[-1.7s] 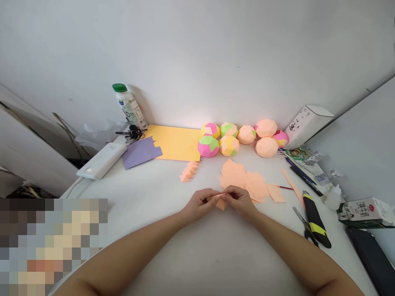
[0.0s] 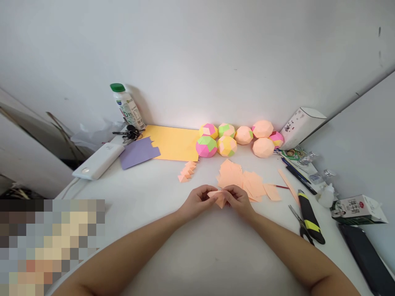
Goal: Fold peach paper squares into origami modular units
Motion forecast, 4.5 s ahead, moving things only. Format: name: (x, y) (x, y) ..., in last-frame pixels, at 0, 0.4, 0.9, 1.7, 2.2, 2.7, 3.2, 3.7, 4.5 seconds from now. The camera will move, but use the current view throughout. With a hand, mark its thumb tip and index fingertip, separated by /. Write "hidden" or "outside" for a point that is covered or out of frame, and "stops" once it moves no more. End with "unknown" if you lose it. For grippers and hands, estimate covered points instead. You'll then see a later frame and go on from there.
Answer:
left hand: (217, 195)/(219, 193) (217, 195)/(217, 192) (217, 195)/(218, 193) (217, 194)/(216, 198) (217, 194)/(214, 198) (214, 191)/(210, 198) (215, 194)/(213, 196) (209, 190)/(208, 193) (213, 196)/(211, 199)
right hand: (224, 191)/(222, 194) (220, 195)/(217, 194) (220, 195)/(217, 195) (220, 196)/(218, 196) (220, 196)/(218, 196) (221, 195)/(218, 196) (220, 196)/(218, 197) (221, 194)/(219, 196) (219, 198)/(219, 199)

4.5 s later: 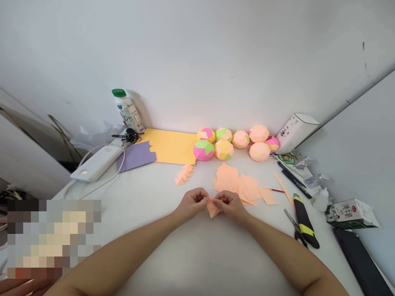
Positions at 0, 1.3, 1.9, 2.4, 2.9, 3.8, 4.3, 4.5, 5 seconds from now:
peach origami paper square: (213, 208) (213, 200) (212, 199) stops
left hand: (209, 199)/(206, 202) (206, 189)/(206, 194) (207, 191)/(208, 189) (207, 191)/(202, 192) (211, 199)/(213, 190) (212, 200)/(214, 191) (211, 199)/(213, 191) (211, 197)/(211, 189) (210, 197)/(211, 193)
right hand: (214, 201)/(215, 203) (218, 195)/(219, 198) (218, 196)/(216, 195) (216, 199)/(213, 194) (216, 198)/(213, 195) (216, 199)/(212, 197) stops

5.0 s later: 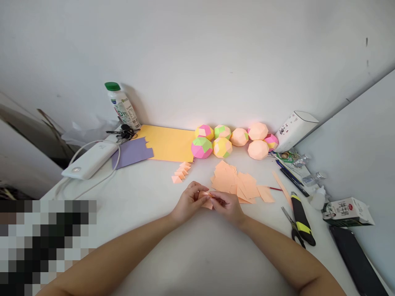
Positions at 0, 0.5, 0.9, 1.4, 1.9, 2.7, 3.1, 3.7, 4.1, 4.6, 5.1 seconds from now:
peach origami paper square: (207, 200) (207, 200) (208, 201) (208, 201) (208, 202) (211, 207) (211, 206) (210, 204) (210, 201) (212, 195) (211, 195)
left hand: (208, 195)/(209, 191) (209, 196)/(210, 197) (209, 196)/(208, 200) (208, 197)/(207, 201) (208, 197)/(206, 201) (211, 199)/(208, 205) (210, 199)/(204, 205) (210, 197)/(206, 204) (209, 195)/(198, 203) (207, 192)/(203, 200) (204, 191)/(211, 190)
right hand: (212, 200)/(207, 195) (212, 199)/(208, 198) (211, 199)/(208, 199) (212, 198)/(209, 199) (212, 197)/(208, 199) (213, 201)/(214, 205) (213, 202)/(217, 205) (213, 198)/(213, 200) (217, 194)/(216, 198) (217, 200)/(211, 199) (212, 199)/(214, 202)

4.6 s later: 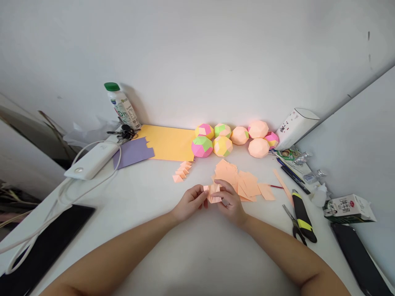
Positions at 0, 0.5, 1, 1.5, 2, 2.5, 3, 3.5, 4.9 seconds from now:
left hand: (208, 191)/(205, 199) (205, 189)/(212, 189) (211, 194)/(209, 183) (209, 194)/(210, 183) (204, 188)/(207, 187) (211, 197)/(213, 187) (211, 195)/(213, 190) (210, 196)/(214, 197) (210, 196)/(216, 194)
right hand: (219, 198)/(212, 197) (214, 198)/(215, 201) (216, 194)/(213, 188) (216, 194)/(212, 190) (214, 196)/(211, 191) (214, 196)/(210, 192) (213, 200)/(209, 194) (214, 197)/(212, 195) (214, 197)/(213, 199)

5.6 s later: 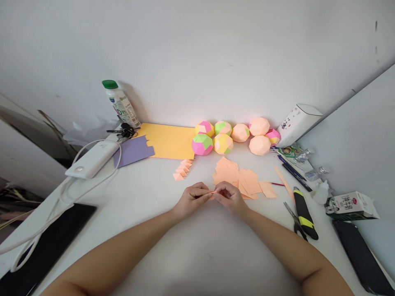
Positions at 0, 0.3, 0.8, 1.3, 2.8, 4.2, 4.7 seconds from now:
left hand: (212, 194)/(216, 195) (212, 195)/(216, 196) (213, 196)/(218, 199) (208, 186)/(204, 190) (211, 189)/(209, 195) stops
right hand: (215, 194)/(216, 195) (216, 194)/(215, 195) (215, 196)/(215, 197) (222, 189)/(221, 190) (215, 195)/(213, 189) (216, 200)/(208, 201) (214, 201)/(207, 202)

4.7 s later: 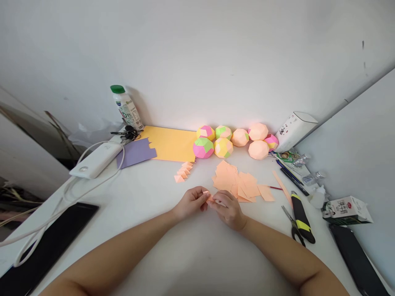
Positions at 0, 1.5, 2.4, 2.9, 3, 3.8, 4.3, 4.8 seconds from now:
left hand: (211, 193)/(209, 199) (213, 197)/(212, 202) (213, 195)/(212, 199) (207, 198)/(216, 195) (206, 197)/(215, 194) (213, 196)/(211, 205) stops
right hand: (214, 203)/(207, 204) (214, 196)/(214, 196) (216, 198)/(216, 200) (218, 195)/(216, 197) (218, 195)/(216, 197) (216, 197)/(217, 199) (217, 195)/(215, 199) (215, 198)/(217, 199)

